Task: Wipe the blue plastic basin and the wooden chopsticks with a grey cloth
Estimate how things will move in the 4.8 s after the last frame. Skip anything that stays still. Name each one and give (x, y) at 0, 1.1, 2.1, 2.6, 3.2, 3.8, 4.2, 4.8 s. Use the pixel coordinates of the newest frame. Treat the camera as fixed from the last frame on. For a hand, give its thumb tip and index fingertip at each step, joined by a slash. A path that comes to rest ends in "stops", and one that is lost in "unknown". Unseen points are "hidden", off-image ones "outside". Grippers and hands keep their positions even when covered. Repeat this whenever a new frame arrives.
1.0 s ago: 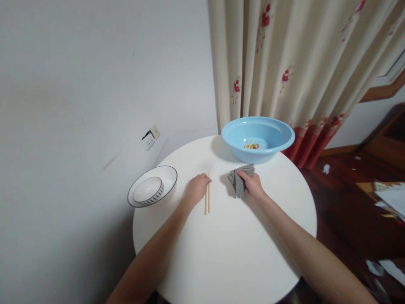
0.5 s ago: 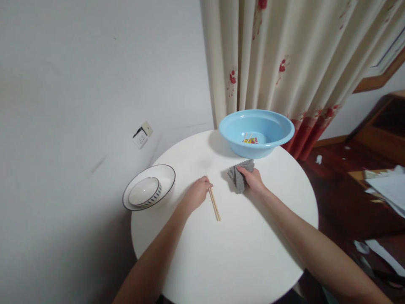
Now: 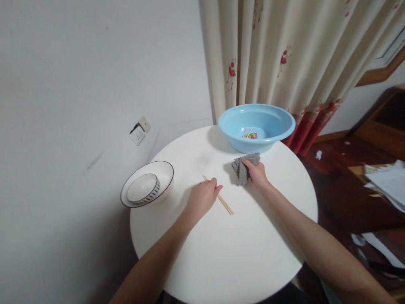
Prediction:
pair of wooden chopsticks: (219, 196) (211, 176) (205, 166) (212, 166) (217, 158) (223, 160) (225, 161) (229, 164)
grey cloth: (244, 167) (243, 167) (242, 167) (242, 168) (240, 167) (235, 170) (234, 170) (234, 173)
left hand: (220, 187)/(216, 188) (206, 187)/(209, 186) (212, 171)/(213, 172) (217, 174)/(217, 175) (217, 173)/(215, 174) (217, 174)/(218, 176) (220, 175)/(218, 177) (223, 177)/(221, 182)
right hand: (242, 158)/(244, 158) (240, 158)/(242, 158) (240, 159)/(241, 159) (239, 160)/(241, 160) (239, 159)/(240, 158) (233, 165)/(231, 164) (232, 166)/(231, 165) (229, 169)/(229, 169)

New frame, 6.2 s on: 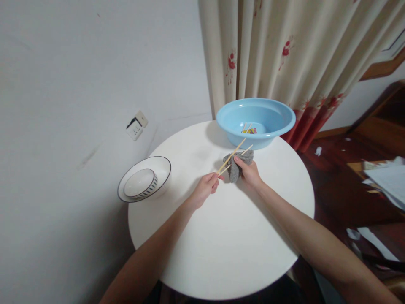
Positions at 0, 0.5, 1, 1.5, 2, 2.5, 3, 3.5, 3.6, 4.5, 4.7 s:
grey cloth: (237, 165) (239, 164) (239, 164) (240, 164) (233, 168) (234, 168) (230, 171) (249, 157) (247, 158) (233, 168) (232, 169)
right hand: (234, 157)/(235, 156) (236, 155)/(238, 153) (236, 155)/(238, 154) (237, 155)/(238, 154) (229, 162)/(228, 161) (229, 162)/(229, 161) (223, 167)/(225, 167) (246, 149)/(249, 146) (246, 149)/(248, 147) (228, 162)/(229, 163) (226, 164)/(227, 165)

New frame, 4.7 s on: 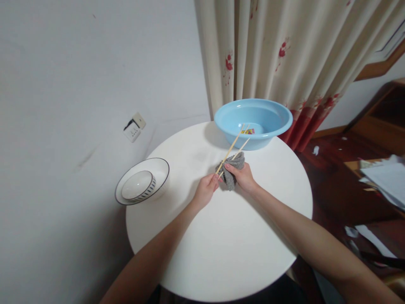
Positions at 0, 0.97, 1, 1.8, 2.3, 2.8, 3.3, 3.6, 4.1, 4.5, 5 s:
grey cloth: (231, 170) (244, 159) (241, 161) (253, 156) (240, 162) (245, 159) (245, 159) (233, 167) (243, 159) (251, 155) (238, 164)
right hand: (225, 165)/(226, 166) (240, 152)/(242, 149) (238, 153)/(239, 151) (253, 145)/(256, 145) (238, 154)/(239, 152) (242, 151)/(244, 148) (241, 152)/(243, 149) (228, 162)/(228, 161) (239, 153)/(241, 150) (250, 146)/(253, 144) (234, 156)/(234, 155)

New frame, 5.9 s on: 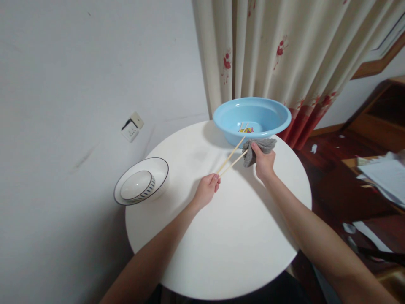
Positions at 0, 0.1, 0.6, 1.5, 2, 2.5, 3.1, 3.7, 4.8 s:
grey cloth: (256, 151) (256, 151) (249, 155) (244, 157) (236, 165) (234, 168) (235, 166) (246, 158) (235, 166)
right hand: (252, 143)/(256, 142) (252, 143)/(255, 142) (248, 145)/(250, 143) (241, 150)/(243, 147) (230, 158)/(231, 158) (227, 160)/(228, 161) (229, 159)/(230, 159) (243, 149)/(245, 146) (229, 160)/(229, 159)

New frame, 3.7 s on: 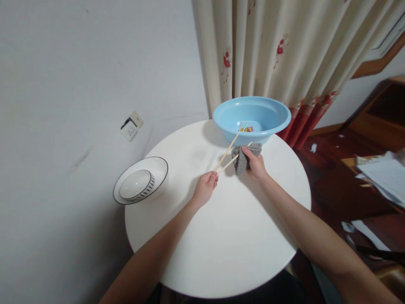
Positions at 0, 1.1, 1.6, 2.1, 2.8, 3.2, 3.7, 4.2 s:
grey cloth: (245, 157) (234, 165) (234, 166) (237, 163) (252, 153) (237, 162) (239, 161) (241, 160)
right hand: (242, 148)/(245, 146) (228, 159)/(228, 159) (228, 159)/(229, 159) (232, 155)/(233, 154) (253, 143)/(254, 141) (232, 155)/(233, 153) (234, 153)/(236, 151) (237, 151)/(239, 149)

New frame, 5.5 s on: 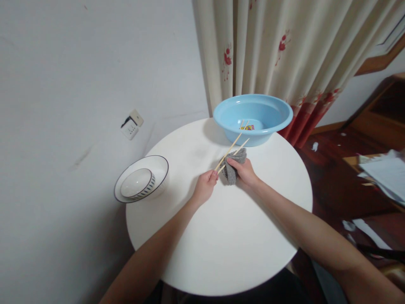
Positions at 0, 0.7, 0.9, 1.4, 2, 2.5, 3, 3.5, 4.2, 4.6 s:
grey cloth: (234, 165) (247, 155) (247, 155) (249, 154) (234, 164) (234, 164) (249, 153) (241, 158) (236, 159) (227, 166)
right hand: (228, 158)/(229, 158) (245, 145)/(248, 142) (247, 144)/(249, 141) (246, 144)/(248, 142) (227, 159)/(228, 158) (227, 159)/(228, 158) (247, 144)/(250, 141) (239, 148)/(241, 146) (236, 150)/(236, 147) (226, 159)/(223, 158)

